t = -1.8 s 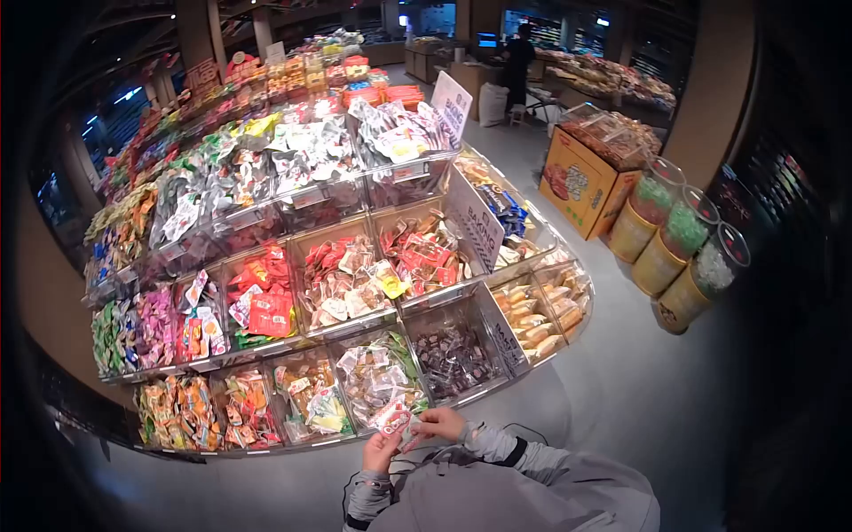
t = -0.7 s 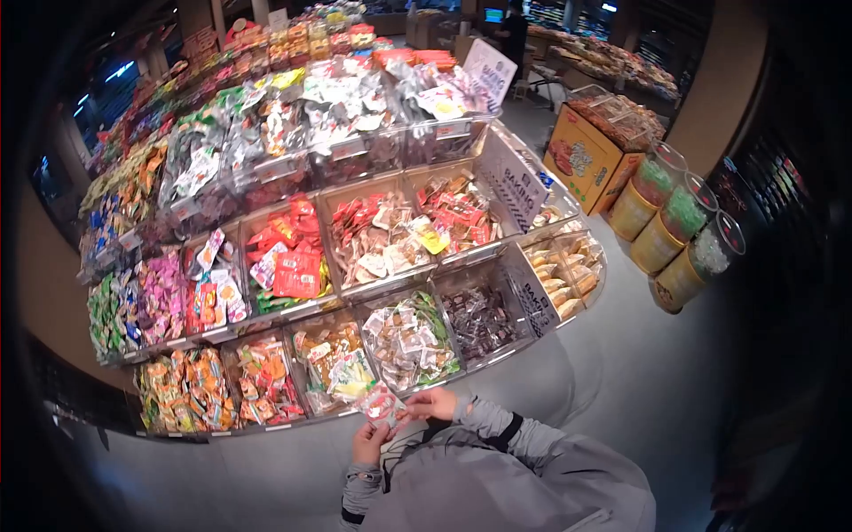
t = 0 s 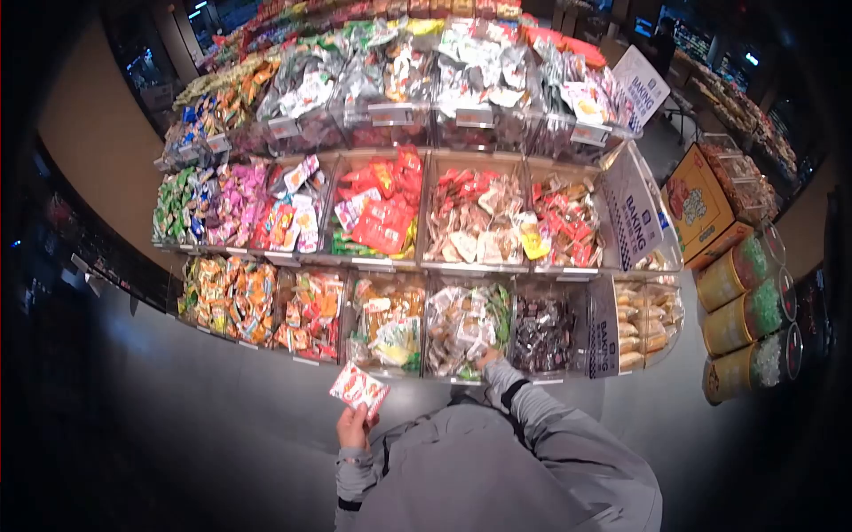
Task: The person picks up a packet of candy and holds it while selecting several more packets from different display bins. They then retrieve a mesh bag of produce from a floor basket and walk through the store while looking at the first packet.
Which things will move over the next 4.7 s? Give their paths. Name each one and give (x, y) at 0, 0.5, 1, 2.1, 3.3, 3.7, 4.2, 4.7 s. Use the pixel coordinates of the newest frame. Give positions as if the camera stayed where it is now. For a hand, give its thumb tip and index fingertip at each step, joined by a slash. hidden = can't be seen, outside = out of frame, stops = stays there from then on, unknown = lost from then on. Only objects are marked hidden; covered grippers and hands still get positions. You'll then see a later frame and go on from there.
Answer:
pink and white QQ candy packet: (359, 388) (377, 380) (377, 380) (365, 385) (385, 405) (365, 397) (274, 382) (257, 371)
left hand: (361, 406)/(366, 402) (379, 396)/(383, 398) (379, 397)/(385, 396) (371, 400)/(374, 408) (386, 416)/(393, 418) (365, 408)/(371, 409) (272, 392)/(278, 394) (257, 381)/(260, 388)
right hand: (472, 362)/(481, 354) (469, 362)/(475, 359) (465, 372)/(462, 363) (480, 373)/(482, 369) (474, 371)/(473, 366) (459, 363)/(461, 353) (357, 299)/(360, 291) (377, 119)/(390, 102)

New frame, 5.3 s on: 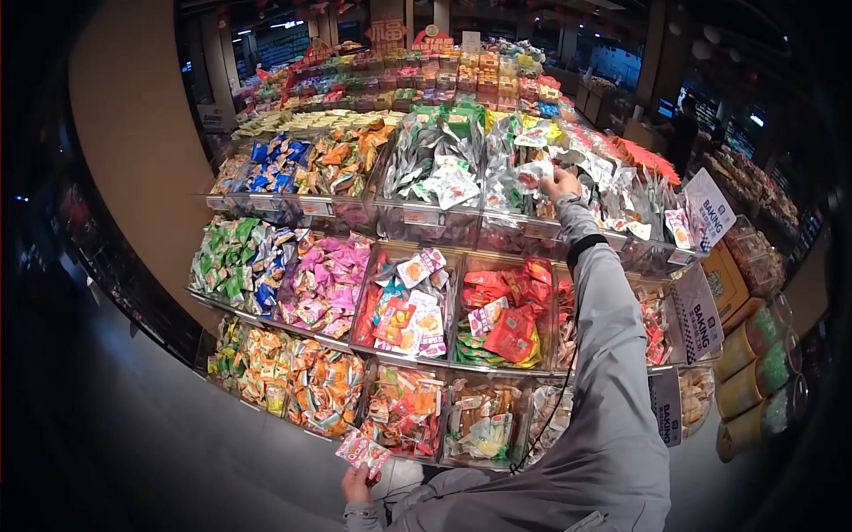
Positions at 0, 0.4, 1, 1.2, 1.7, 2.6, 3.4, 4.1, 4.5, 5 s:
pink and white QQ candy packet: (362, 452) (366, 448) (368, 445) (365, 446) (366, 445) (367, 442) (377, 432) stops
silver snack pouch with red picture: (535, 173) (515, 186) (515, 186) (515, 186) (515, 186) (515, 186) (515, 186) (515, 186) (515, 186) (524, 146)
silver and green snack pouch: (454, 185) (454, 185) (454, 185) (449, 170) (492, 159) (483, 134) (504, 148) (504, 148) (504, 148) hidden
white and green snack pouch: (534, 136) (534, 136) (534, 136) (534, 136) (534, 136) (534, 136) (552, 127) (548, 165) stops
left hand: (362, 463)/(368, 467) (365, 460)/(371, 460) (368, 456)/(374, 459) (364, 457)/(370, 460) (366, 457)/(372, 458) (368, 453)/(373, 455) (375, 442)/(379, 447) stops
right hand: (546, 181)/(552, 178) (535, 177)/(541, 168) (435, 206)/(453, 176) (455, 184)/(460, 179) (504, 151)/(506, 146) (485, 133)/(488, 132) (569, 133)/(560, 135) (564, 176)/(566, 166) (555, 169)/(556, 157) (531, 140)/(537, 137)

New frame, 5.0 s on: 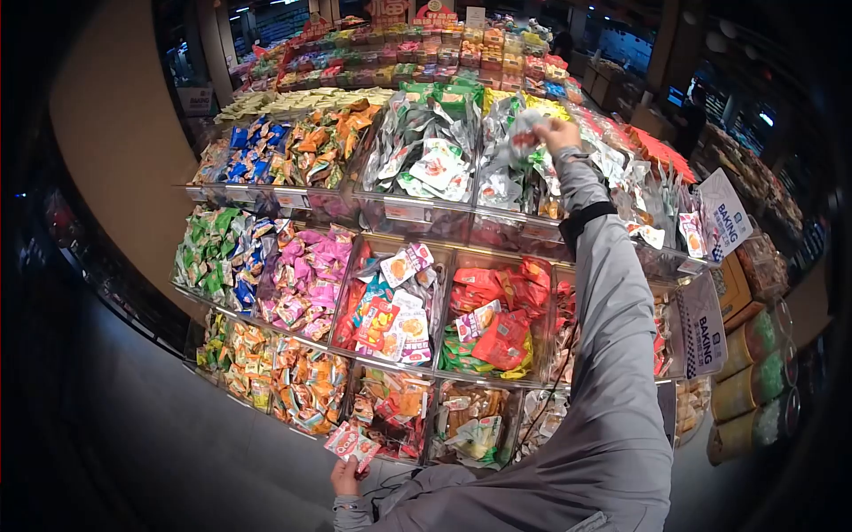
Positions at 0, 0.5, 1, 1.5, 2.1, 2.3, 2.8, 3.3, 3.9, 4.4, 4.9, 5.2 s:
pink and white QQ candy packet: (351, 446) (352, 445) (353, 445) (355, 443) (352, 445) (345, 450) (341, 454) (343, 457) (324, 469) (228, 499) (192, 476) (163, 441)
silver snack pouch with red picture: (526, 136) (539, 136) (500, 170) (500, 170) (500, 170) (500, 170) (500, 170) (500, 170) hidden hidden hidden hidden
white and green snack pouch: (545, 166) (545, 166) (545, 166) (539, 148) (503, 128) (489, 120) hidden hidden hidden hidden hidden hidden
left hand: (350, 457)/(356, 458) (351, 456)/(356, 460) (351, 458)/(355, 459) (353, 455)/(358, 458) (353, 458)/(357, 456) (349, 463)/(352, 462) (344, 464)/(350, 466) (347, 468)/(351, 469) (326, 481)/(330, 483) (236, 509)/(240, 507) (198, 489)/(200, 487) (163, 449)/(164, 450)
right hand: (535, 126)/(541, 123) (556, 122)/(559, 122) (563, 166)/(570, 163) (536, 159)/(546, 155) (522, 123)/(525, 115) (509, 107)/(514, 85) (499, 118)/(513, 111) (508, 112)/(512, 95) (473, 285)/(463, 259) (234, 506)/(233, 486) (195, 482)/(196, 476) (218, 387)/(217, 380)

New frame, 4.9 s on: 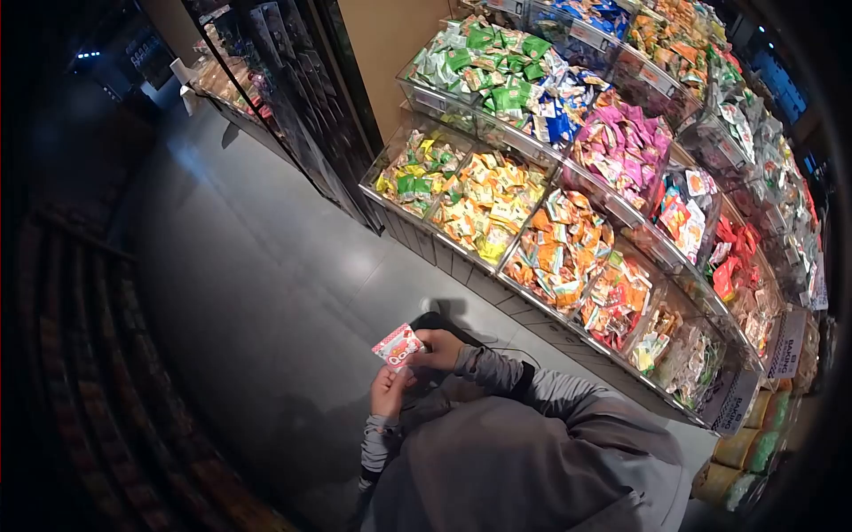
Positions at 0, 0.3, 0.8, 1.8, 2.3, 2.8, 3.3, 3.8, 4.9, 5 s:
pink and white QQ candy packet: (399, 348) (344, 288) (334, 233) (332, 222) (302, 227) (311, 213) (329, 174) (335, 173) (351, 157) (350, 157)
small green and yellow snack packet: hidden hidden (468, 191) (348, 209) (319, 217) (353, 220) (427, 186) hidden hidden hidden
left hand: (404, 369)/(406, 367) (342, 301)/(342, 303) (329, 244)/(333, 242) (318, 224)/(328, 223) (290, 232)/(296, 230) (299, 218)/(310, 215) (321, 180)/(328, 176) (327, 179)/(332, 175) (342, 162)/(349, 161) (341, 162)/(347, 161)
right hand: (410, 360)/(409, 348) (440, 222)/(441, 213) (469, 196)/(466, 194) (343, 222)/(348, 217) (314, 223)/(314, 218) (352, 216)/(359, 218) (420, 187)/(430, 186) (399, 193)/(405, 186) (507, 92)/(528, 66) (506, 92)/(528, 65)

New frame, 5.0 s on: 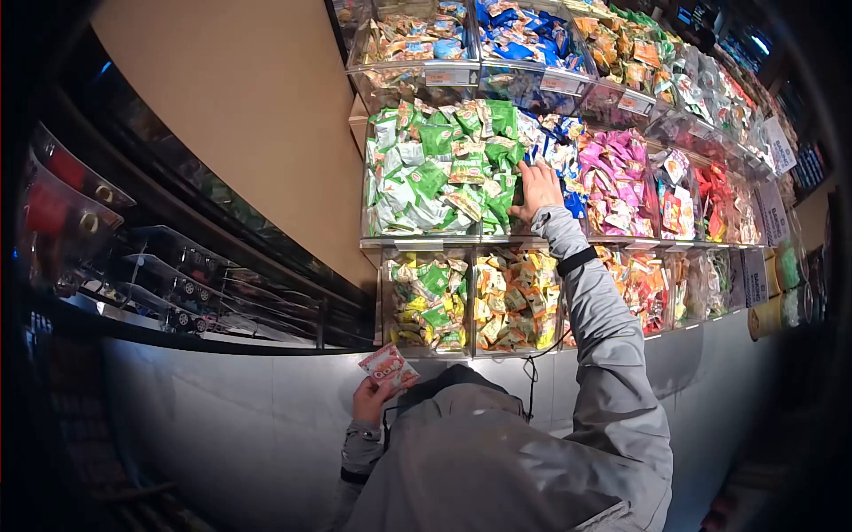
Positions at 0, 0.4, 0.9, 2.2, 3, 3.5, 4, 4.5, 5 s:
pink and white QQ candy packet: (389, 368) (384, 370) (385, 373) (387, 366) (392, 364) (395, 372) (380, 418) (397, 485) (493, 515)
green snack packet: hidden (508, 210) (544, 189) (498, 121) (499, 113) hidden hidden hidden hidden
small white and blue snack packet: hidden hidden hidden hidden (541, 150) (530, 168) (539, 220) hidden hidden
left hand: (387, 382)/(387, 374) (382, 383)/(382, 373) (384, 385)/(383, 377) (386, 380)/(384, 373) (391, 378)/(390, 368) (395, 384)/(395, 380) (380, 428)/(383, 424) (390, 493)/(392, 491) (481, 522)/(485, 516)
right hand: (513, 205)/(524, 161) (513, 231)/(519, 214) (551, 192)/(562, 179) (494, 130)/(504, 101) (531, 157)/(539, 159) (524, 179)/(525, 176) (554, 233)/(551, 225) (433, 471)/(430, 468) (499, 526)/(498, 521)

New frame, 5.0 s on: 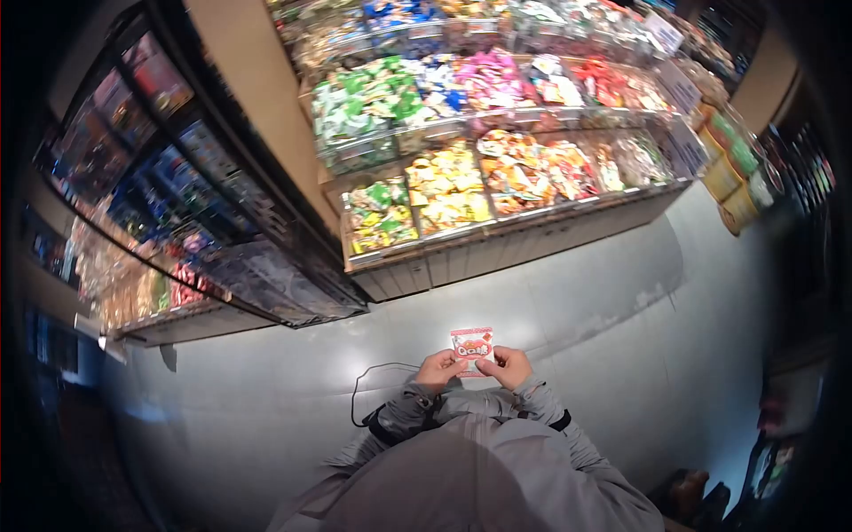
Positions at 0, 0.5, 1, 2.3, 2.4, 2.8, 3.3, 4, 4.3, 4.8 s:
pink and white QQ candy packet: (473, 351) (621, 362) (658, 306) (659, 170) (655, 167) (641, 158) (636, 158) (636, 158) (632, 156) (623, 156)
small orange snack packet: hidden hidden hidden (558, 187) (562, 182) (535, 177) (540, 170) (540, 170) (540, 170) hidden
small orange snack packet: hidden hidden hidden hidden hidden (569, 176) (569, 176) (555, 199) (567, 184) (547, 145)
left hand: (463, 363)/(467, 359) (611, 367)/(608, 366) (629, 292)/(627, 295) (577, 189)/(568, 185) (581, 182)/(571, 182) (543, 172)/(538, 177) (552, 165)/(545, 166) (558, 203)/(558, 209) (569, 188)/(568, 194) (544, 147)/(548, 154)
right hand: (483, 361)/(483, 361) (623, 372)/(619, 372) (659, 312)/(655, 311) (663, 172)/(660, 173) (659, 168)/(656, 169) (647, 160)/(643, 161) (641, 159)/(638, 162) (641, 159)/(638, 161) (637, 158)/(634, 160) (627, 156)/(621, 155)

